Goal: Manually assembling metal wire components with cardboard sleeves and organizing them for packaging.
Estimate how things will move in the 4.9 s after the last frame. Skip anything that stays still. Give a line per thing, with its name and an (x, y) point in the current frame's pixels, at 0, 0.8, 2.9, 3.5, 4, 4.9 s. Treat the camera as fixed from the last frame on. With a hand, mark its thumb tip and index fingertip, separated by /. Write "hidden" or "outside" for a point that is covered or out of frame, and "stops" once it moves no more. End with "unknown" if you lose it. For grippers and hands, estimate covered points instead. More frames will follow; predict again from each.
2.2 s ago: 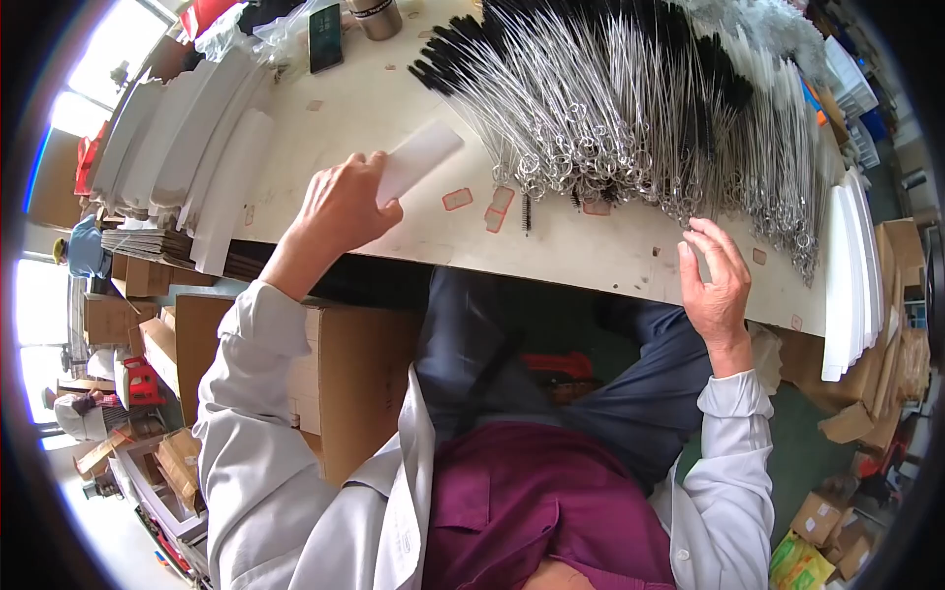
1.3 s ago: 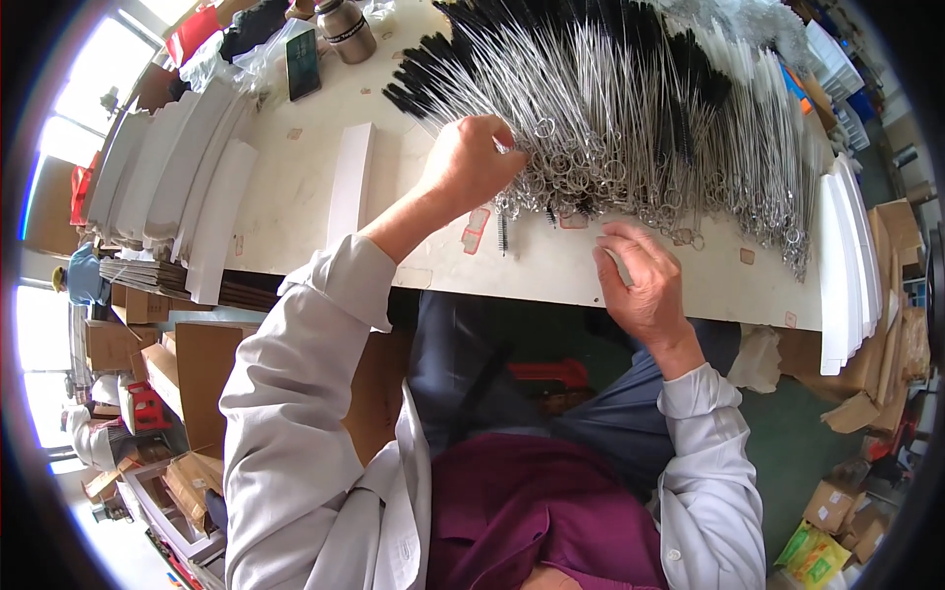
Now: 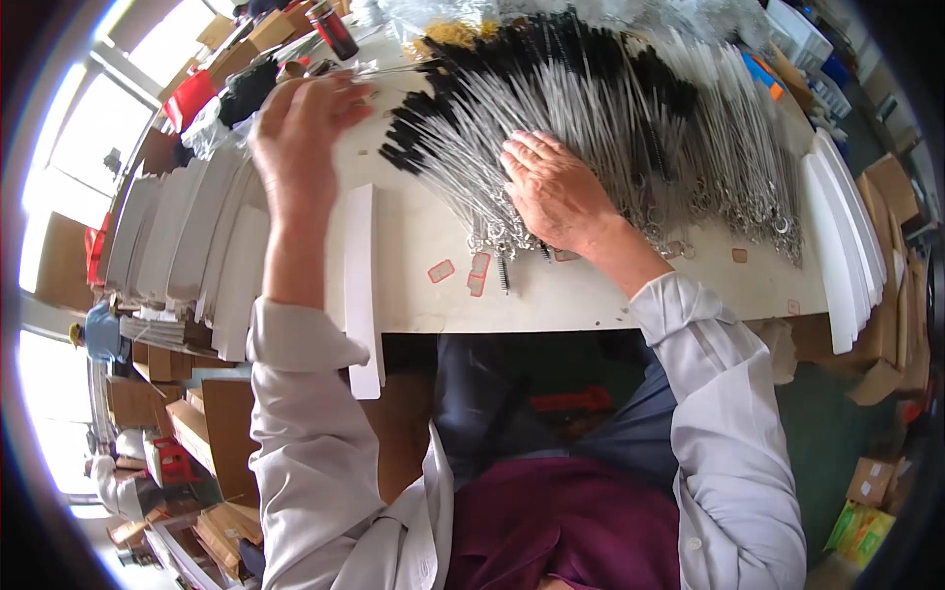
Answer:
set of black-bristled wire brushes: (396, 68) (569, 182) (774, 215) (773, 216) (770, 213) (728, 144)
set of white-bristled wire brushes: hidden hidden hidden (693, 148) (696, 136) (700, 125)
left hand: (325, 82)/(338, 76) (486, 337)/(463, 332) (699, 190)/(685, 190) (694, 176)/(683, 181) (684, 173)/(672, 174) outside
right hand: (510, 185)/(508, 154) (574, 181)/(476, 198) (742, 262)/(723, 259) (740, 264)/(723, 259) (739, 256)/(721, 258) (721, 148)/(702, 150)

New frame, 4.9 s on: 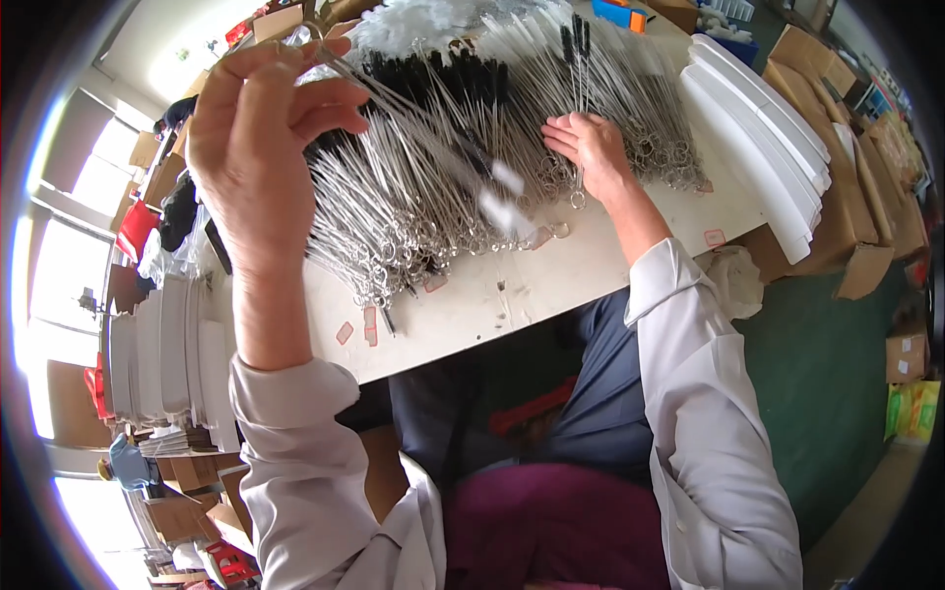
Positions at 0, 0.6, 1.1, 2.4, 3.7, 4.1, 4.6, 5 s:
long white cardboard sleeve box: (290, 345) (290, 345) (290, 345) (290, 347) (302, 361) (313, 380) (343, 392) (396, 440)
set of black-bristled wire brushes: (579, 100) (479, 258) (455, 287) (419, 351) (414, 392) (407, 382) hidden hidden
set of white-bristled wire brushes: (421, 133) (434, 256) (455, 312) (438, 359) (436, 397) (431, 386) hidden hidden
left hand: (273, 61)/(303, 50) (294, 140)/(329, 142) (353, 232)/(362, 236) (300, 359)/(304, 368) (311, 350)/(330, 332) (309, 368)/(331, 353) (358, 381)/(389, 362) (447, 452)/(414, 404)
right hand: (571, 108)/(555, 119) (476, 256)/(448, 279) (495, 317)/(477, 337) (465, 376)/(462, 378) (449, 401)/(461, 419) (439, 397)/(449, 383) (416, 393)/(430, 374) (442, 421)/(451, 405)

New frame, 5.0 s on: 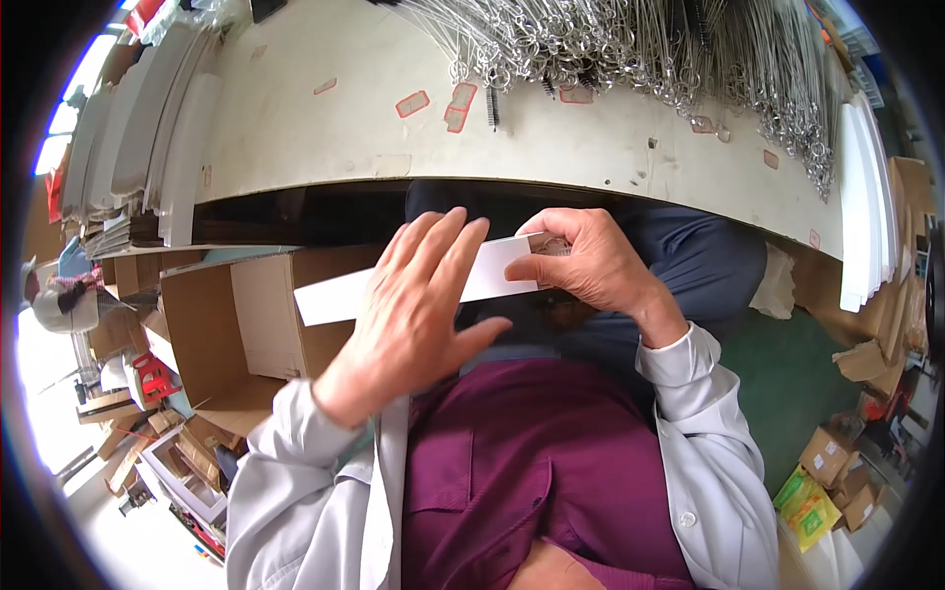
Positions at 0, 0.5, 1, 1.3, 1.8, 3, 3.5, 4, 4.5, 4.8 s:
long white cardboard sleeve box: (436, 277) (494, 276) (496, 276) (496, 274) (493, 278) (511, 291) (511, 294) (506, 289) stops
left hand: (489, 311)/(482, 233) (501, 299)/(486, 249) (504, 299)/(478, 258) (504, 297)/(482, 262) (521, 300)/(494, 238) (528, 303)/(508, 261) (529, 306)/(508, 265) (524, 303)/(502, 259) (526, 297)/(503, 252) (520, 297)/(502, 253)
right hand: (509, 270)/(516, 252) (544, 254)/(556, 210) (520, 279)/(534, 222) (516, 288)/(521, 240) (531, 278)/(517, 255) (530, 268)/(533, 274) (530, 272)/(531, 275) (512, 299)/(513, 250) (517, 291)/(517, 246) (510, 291)/(511, 248)

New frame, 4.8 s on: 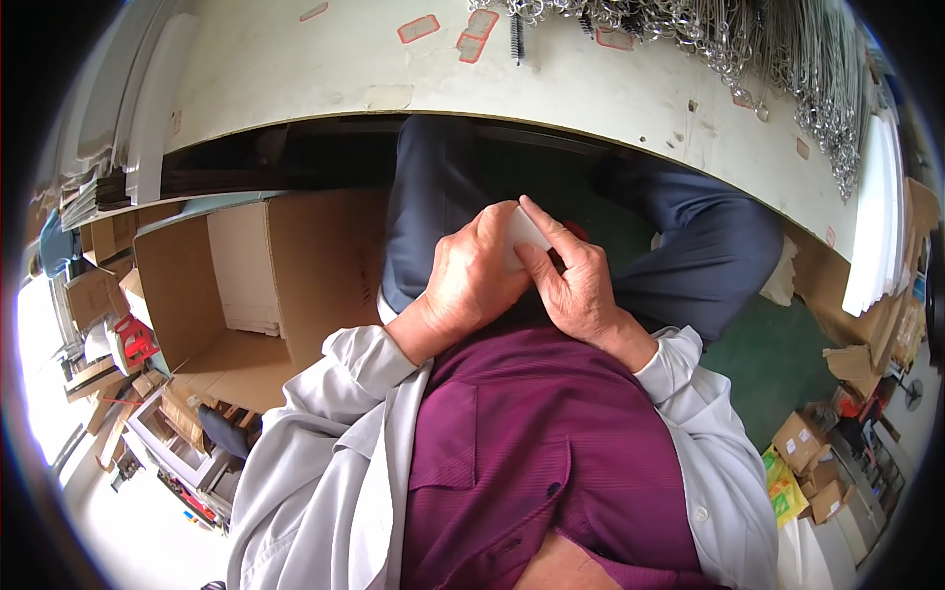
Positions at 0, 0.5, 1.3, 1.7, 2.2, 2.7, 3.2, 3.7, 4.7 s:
long white cardboard sleeve box: (518, 239) (459, 205) (439, 176) (449, 162) (358, 181) (92, 176) (146, 90) stops
long white cardboard sleeve box: hidden hidden hidden hidden hidden hidden hidden (876, 205) (808, 78)
left hand: (525, 253)/(511, 204) (290, 197)/(326, 189) (239, 218)/(299, 194) (319, 258)/(277, 190) (357, 243)/(336, 191) (176, 124)/(167, 123) (175, 110)/(159, 101) (325, 49)/(317, 31) (486, 113)/(492, 63)
right hand: (518, 247)/(522, 199) (646, 153)/(639, 117) (638, 116)/(621, 93) (649, 107)/(631, 80) (487, 70)/(483, 30) (537, 64)/(530, 53) (562, 105)/(565, 95) (843, 267)/(868, 257) (825, 244)/(866, 223)

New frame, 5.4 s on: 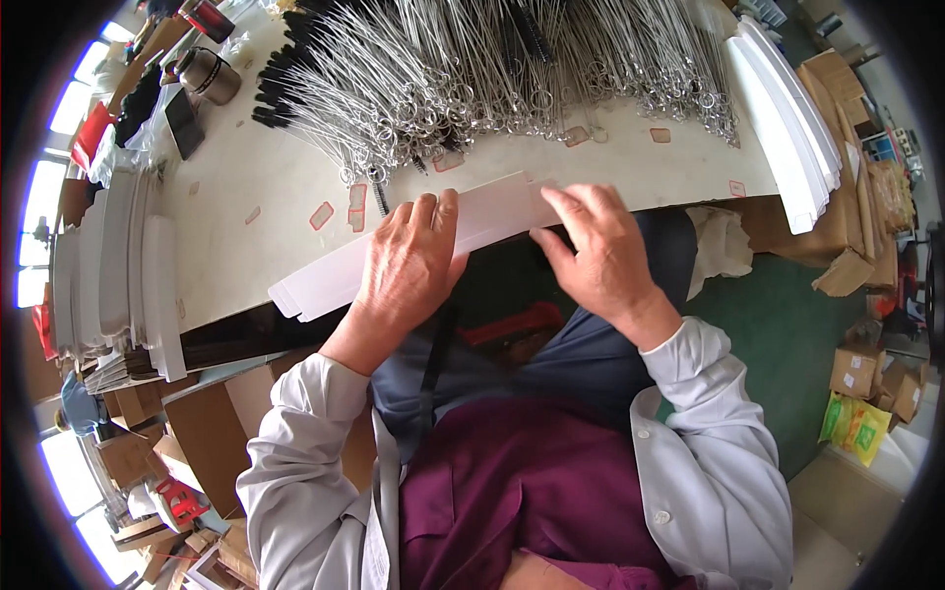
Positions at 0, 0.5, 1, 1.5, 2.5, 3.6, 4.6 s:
long white cardboard sleeve box: (413, 248) (404, 253) (407, 262) (406, 270) (441, 217) (466, 234) (448, 296)
left hand: (455, 257)/(451, 191) (460, 252)/(457, 190) (469, 268)/(476, 210) (481, 273)/(483, 215) (435, 253)/(418, 197) (369, 290)/(364, 241) (464, 327)/(435, 283)
right hand: (540, 239)/(545, 193) (513, 231)/(526, 205) (524, 229)/(511, 242) (505, 267)/(496, 204) (528, 223)/(512, 171) (561, 223)/(557, 165) (494, 280)/(499, 247)

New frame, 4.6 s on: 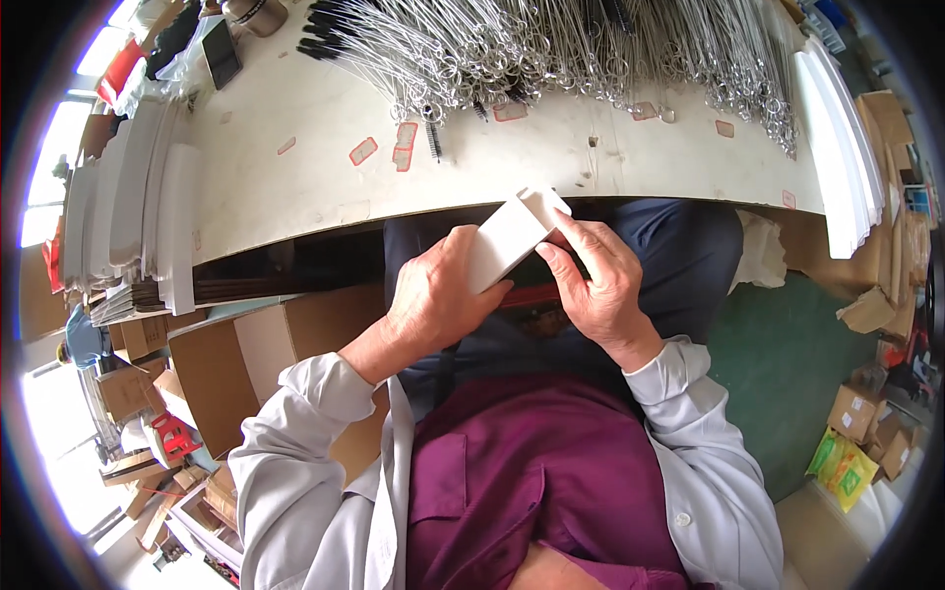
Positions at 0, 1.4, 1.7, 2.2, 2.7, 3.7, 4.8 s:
long white cardboard sleeve box: (490, 254) (495, 301) (503, 303) (507, 302) (497, 300) (439, 292) (251, 168)
left hand: (500, 289)/(476, 239) (523, 310)/(493, 259) (526, 312)/(499, 271) (519, 313)/(500, 280) (517, 311)/(493, 269) (449, 328)/(418, 281) (502, 47)/(475, 40)
right hand: (543, 243)/(554, 210) (513, 287)/(510, 272) (513, 285)/(514, 281) (522, 272)/(527, 285) (505, 294)/(508, 269) (518, 238)/(516, 207) (555, 170)/(555, 162)

